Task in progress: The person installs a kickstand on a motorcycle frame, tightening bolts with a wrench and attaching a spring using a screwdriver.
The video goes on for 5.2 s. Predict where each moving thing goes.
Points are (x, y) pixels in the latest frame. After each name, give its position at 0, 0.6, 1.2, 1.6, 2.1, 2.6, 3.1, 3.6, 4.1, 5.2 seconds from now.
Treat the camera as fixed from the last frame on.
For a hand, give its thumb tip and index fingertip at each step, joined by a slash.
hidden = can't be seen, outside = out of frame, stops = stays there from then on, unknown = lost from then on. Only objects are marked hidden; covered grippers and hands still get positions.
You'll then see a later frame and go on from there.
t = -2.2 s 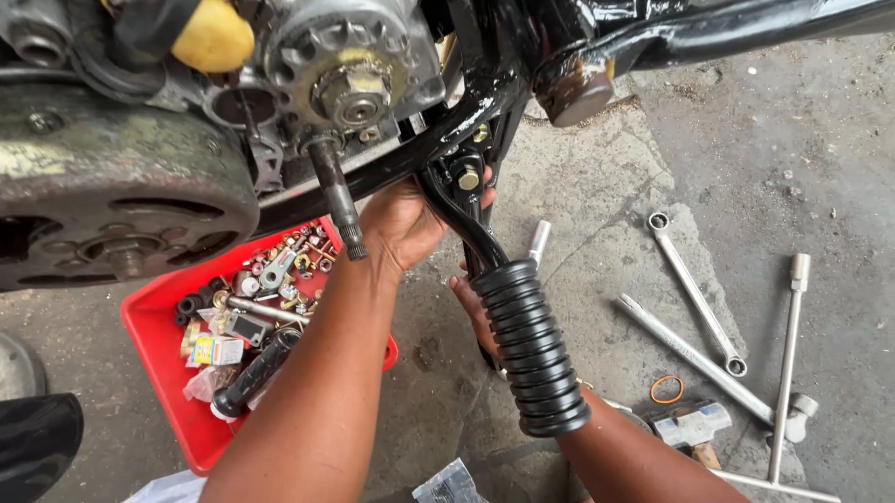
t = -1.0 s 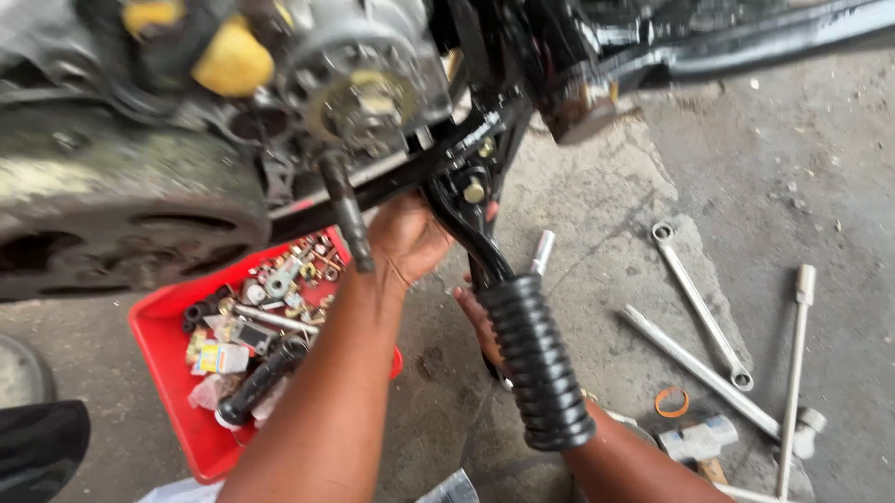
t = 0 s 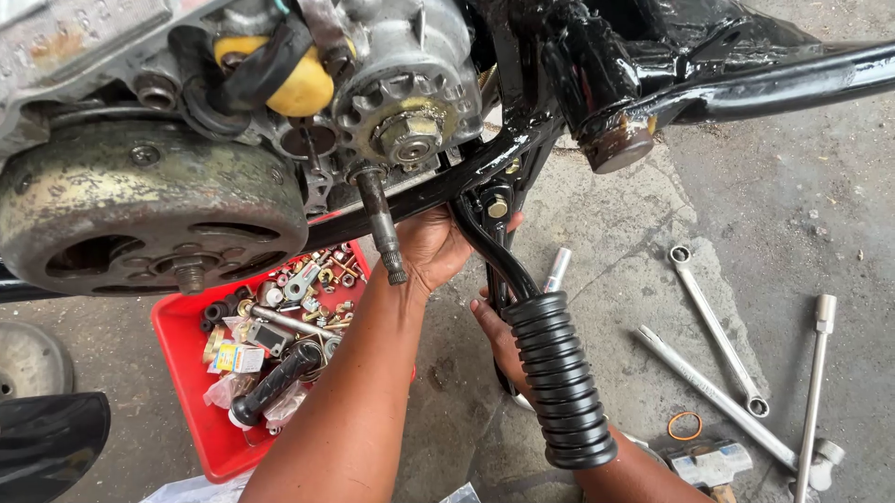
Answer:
black kickstand: (496, 293) (500, 293) (498, 289) (501, 287) (503, 286) (499, 290) (501, 292) (499, 286) (506, 281) (458, 337)
left hand: (459, 175)/(484, 167) (476, 188)/(499, 184) (459, 180)/(481, 183) (470, 175)/(479, 182) (472, 179)/(495, 177) (468, 175)/(499, 178) (468, 175)/(498, 179) (469, 180)/(489, 186) (465, 172)/(485, 181) (467, 170)/(467, 174)
right hand: (477, 305)/(483, 306) (477, 307)/(481, 301) (474, 304)/(481, 301) (476, 302)/(482, 301) (478, 301)/(488, 304) (478, 305)/(484, 308) (481, 306)/(488, 298) (473, 302)/(477, 313) (485, 311)/(501, 297) (405, 353)/(452, 271)

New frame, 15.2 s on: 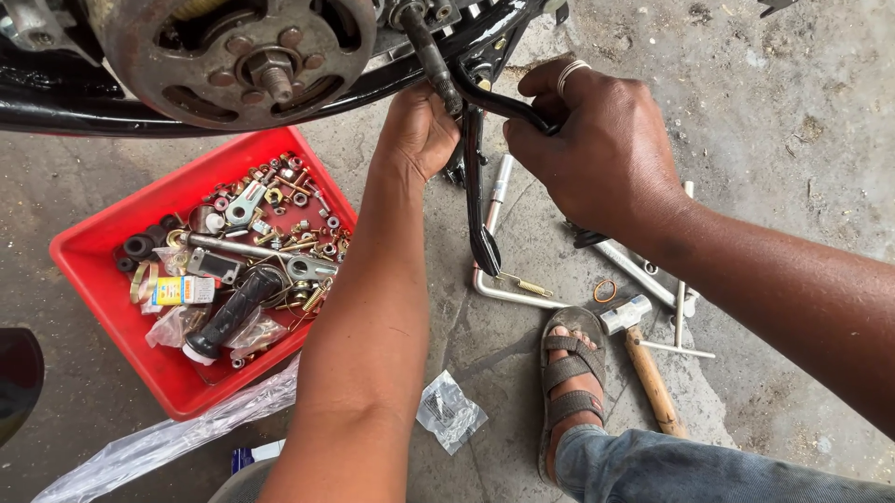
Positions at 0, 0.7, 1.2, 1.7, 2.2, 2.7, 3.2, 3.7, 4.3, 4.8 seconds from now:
left hand: (453, 84)/(453, 77) (449, 74)/(460, 67) (450, 82)/(454, 73) (449, 77)/(454, 72) (452, 79)/(458, 75) (449, 86)/(451, 84) (450, 83)/(449, 81) (449, 95)/(450, 91) (447, 94)/(446, 91) (424, 87)/(438, 87)
right hand: (519, 128)/(534, 89) (517, 126)/(533, 87) (516, 123)/(532, 81) (516, 124)/(532, 85) (511, 129)/(527, 91) (509, 133)/(526, 95) (511, 138)/(527, 101) (507, 139)/(522, 103) (503, 139)/(516, 104) (496, 141)/(516, 104)

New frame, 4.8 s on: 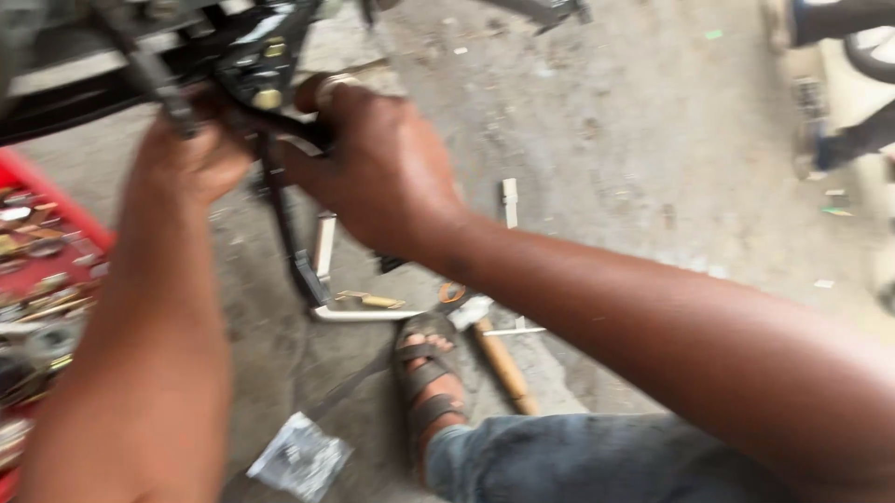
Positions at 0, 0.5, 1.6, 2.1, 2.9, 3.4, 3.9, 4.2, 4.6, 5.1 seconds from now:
black kickstand: (284, 226) (284, 226) (273, 212) (288, 212) (296, 198) (294, 218) (290, 226) (291, 244) (296, 257) (311, 248)
double-ended ring wrench: hidden hidden (473, 192) (473, 192) (473, 192) (470, 164) (378, 59) (371, 23) (365, 24) (389, 16)
left hand: (232, 77)/(249, 77) (255, 81)/(250, 84) (142, 12)/(231, 50) (175, 19)/(262, 53) (264, 81)/(288, 106) (262, 93)/(280, 123) (248, 83)/(286, 122) (257, 78)/(289, 134) (250, 74)/(283, 118) (249, 73)/(279, 106)
right hand: (287, 144)/(311, 98) (307, 141)/(317, 104) (411, 226)/(412, 213) (377, 257)/(375, 242) (420, 212)/(418, 188) (463, 189)/(470, 173) (316, 86)/(370, 113) (304, 82)/(373, 93) (287, 81)/(370, 95) (293, 70)/(371, 91)

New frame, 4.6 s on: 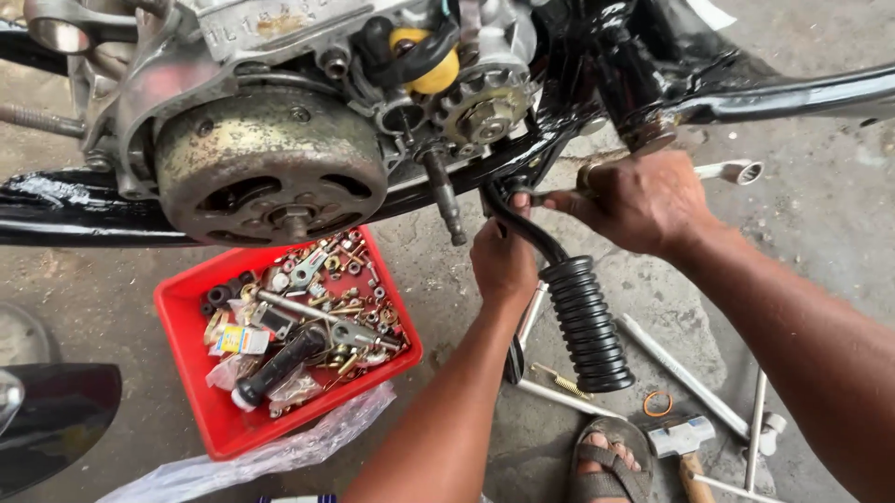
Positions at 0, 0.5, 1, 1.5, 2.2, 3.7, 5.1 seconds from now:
black kickstand: (512, 328) (526, 325) (520, 291) (531, 299) (531, 299) (546, 316) (531, 322)
double-ended ring wrench: (636, 184) (660, 181) (741, 249) (723, 317) stops
gold coil spring: (566, 383) (566, 383) (566, 383) (566, 383) hidden (559, 229) hidden
left hand: (523, 196)/(532, 219) (524, 198)/(533, 212) (541, 225)/(537, 224) (504, 198)/(529, 197) (515, 176)/(532, 199) (562, 240)/(566, 222) (538, 228)/(531, 238)
right hand: (550, 204)/(615, 217) (559, 200)/(618, 215) (688, 238)/(704, 243) (659, 305)/(659, 296) (577, 386)/(573, 372) (612, 244)/(569, 244) (541, 289)/(552, 277)

